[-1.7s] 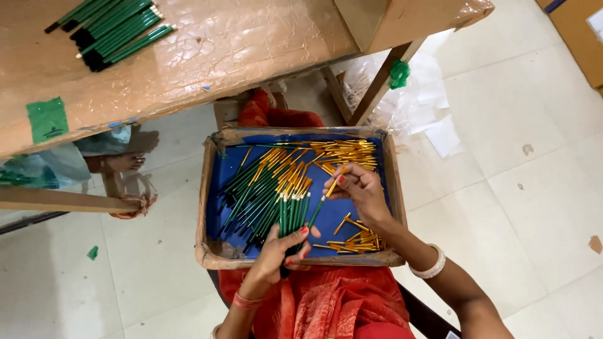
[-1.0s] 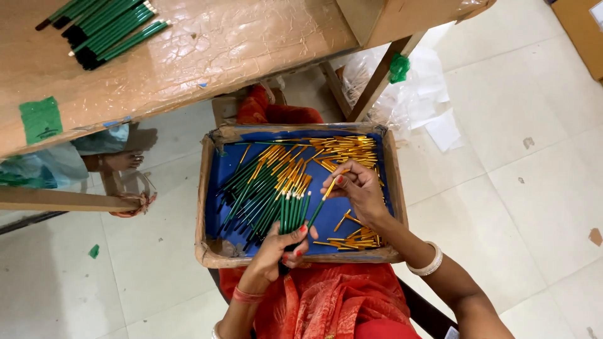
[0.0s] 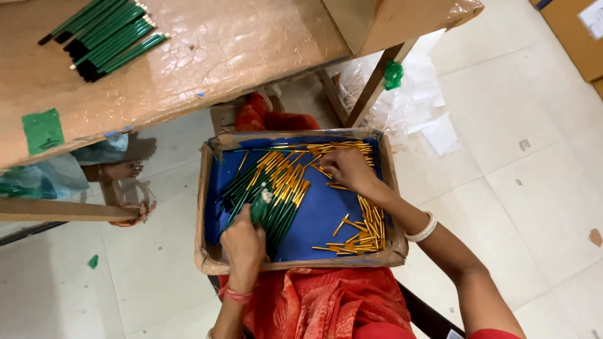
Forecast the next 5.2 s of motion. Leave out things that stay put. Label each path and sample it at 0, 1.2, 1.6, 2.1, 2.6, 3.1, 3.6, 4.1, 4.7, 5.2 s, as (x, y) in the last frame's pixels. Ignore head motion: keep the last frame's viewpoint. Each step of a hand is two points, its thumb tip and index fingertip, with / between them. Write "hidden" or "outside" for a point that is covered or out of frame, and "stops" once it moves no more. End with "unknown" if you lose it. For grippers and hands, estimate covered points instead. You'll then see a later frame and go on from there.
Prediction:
bunch of green brush handles: (258, 215) (286, 220) (289, 222) (290, 225) (278, 214) (281, 215) (284, 217) (284, 216) (263, 210) (292, 215)
left hand: (258, 221)/(252, 205) (297, 218)/(303, 226) (301, 221)/(306, 230) (300, 225)/(306, 235) (276, 224)/(273, 211) (294, 213)/(306, 217) (299, 217)/(310, 222) (300, 217)/(309, 223) (272, 210)/(275, 210) (300, 217)/(310, 219)
right hand: (324, 170)/(320, 163) (335, 180)/(332, 180) (334, 178)/(328, 179) (334, 183)/(329, 187) (331, 176)/(327, 168) (338, 192)/(340, 188) (328, 182)/(326, 177) (325, 185)/(326, 182) (332, 194)/(334, 190) (330, 178)/(324, 179)

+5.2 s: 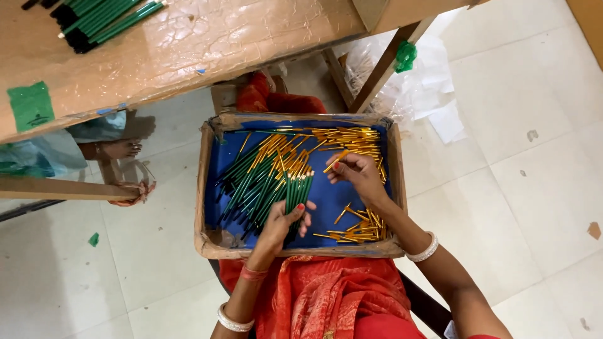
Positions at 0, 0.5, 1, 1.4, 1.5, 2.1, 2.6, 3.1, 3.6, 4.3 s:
bunch of green brush handles: (295, 202) (301, 205) (289, 195) (290, 196) (298, 197) (290, 202) (302, 203) (302, 205) (279, 197) (291, 200)
left hand: (303, 204)/(313, 206) (310, 207)/(313, 219) (298, 196)/(304, 204) (304, 201)/(311, 202) (309, 202)/(316, 205) (299, 206)/(304, 212) (308, 205)/(314, 216) (306, 208)/(303, 198) (281, 201)/(277, 193) (296, 201)/(305, 206)
right hand: (335, 165)/(329, 165) (331, 171)/(326, 178) (333, 166)/(333, 162) (325, 178)/(330, 176) (331, 187)/(334, 180) (335, 162)/(331, 162) (342, 161)/(337, 160) (333, 170)/(333, 170) (340, 172)/(341, 165) (341, 178)/(340, 173)

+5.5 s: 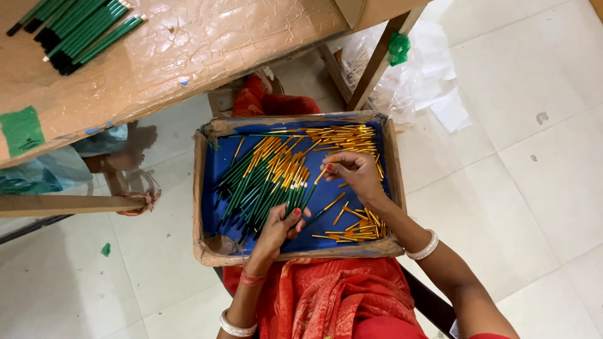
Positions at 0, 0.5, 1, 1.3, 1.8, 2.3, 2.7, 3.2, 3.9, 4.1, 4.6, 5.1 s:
bunch of green brush handles: (293, 204) (277, 202) (270, 192) (300, 198) (297, 200) (297, 201) (298, 201) (303, 201) (282, 200) (283, 195) (298, 196) (301, 199)
left hand: (299, 208)/(306, 214) (270, 215)/(268, 199) (272, 201)/(283, 191) (304, 203)/(313, 200) (300, 204)/(309, 205) (302, 205)/(311, 208) (303, 206)/(312, 208) (306, 206)/(314, 213) (281, 210)/(280, 197) (284, 199)/(288, 195) (298, 202)/(308, 204) (301, 203)/(311, 209)
right hand: (331, 164)/(325, 160) (341, 161)/(336, 148) (339, 172)/(340, 164) (338, 166)/(335, 162) (336, 172)/(330, 163) (329, 164)/(323, 162) (331, 162)/(326, 159) (333, 166)/(328, 164) (339, 164)/(336, 155) (334, 164)/(336, 161) (328, 171)/(325, 169) (325, 175)/(321, 172)

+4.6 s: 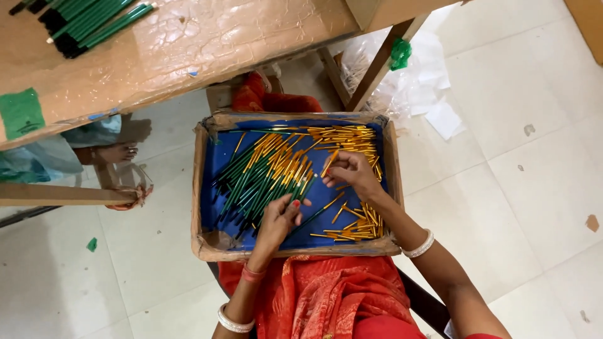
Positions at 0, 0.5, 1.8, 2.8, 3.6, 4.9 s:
right hand: (329, 171)/(326, 169) (326, 176)/(321, 172) (329, 177)/(324, 175) (326, 174)/(322, 173) (322, 177)/(317, 178) (345, 187)/(345, 185)

